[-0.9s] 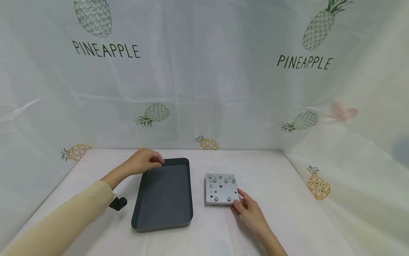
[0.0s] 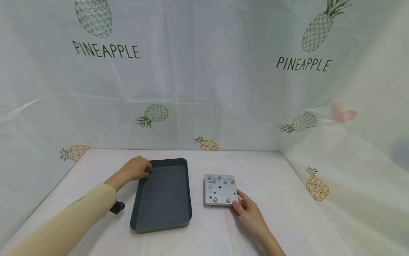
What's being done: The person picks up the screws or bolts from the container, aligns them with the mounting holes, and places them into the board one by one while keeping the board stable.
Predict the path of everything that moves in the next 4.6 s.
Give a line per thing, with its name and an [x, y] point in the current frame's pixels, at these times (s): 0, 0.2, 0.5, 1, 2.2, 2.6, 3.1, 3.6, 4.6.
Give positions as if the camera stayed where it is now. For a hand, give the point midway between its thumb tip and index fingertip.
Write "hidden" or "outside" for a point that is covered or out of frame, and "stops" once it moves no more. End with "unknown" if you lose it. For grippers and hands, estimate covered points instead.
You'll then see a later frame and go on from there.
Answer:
small silver screw: hidden hidden hidden [162, 173] [188, 175] [198, 181] [209, 191] [211, 196] [211, 197]
left hand: [149, 176] [149, 178] [153, 178] [162, 173] [189, 175] [199, 182] [210, 192] [212, 198] [197, 186]

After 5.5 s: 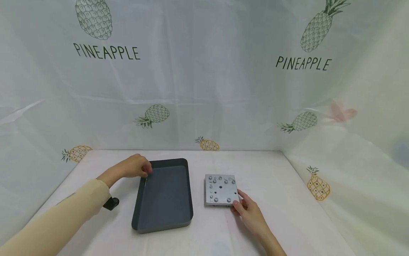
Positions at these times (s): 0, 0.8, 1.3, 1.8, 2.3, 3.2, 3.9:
small silver screw: hidden hidden hidden hidden [160, 177] [189, 176] [214, 187]
left hand: [147, 177] [151, 182] [152, 181] [154, 182] [160, 180] [191, 175] [215, 187]

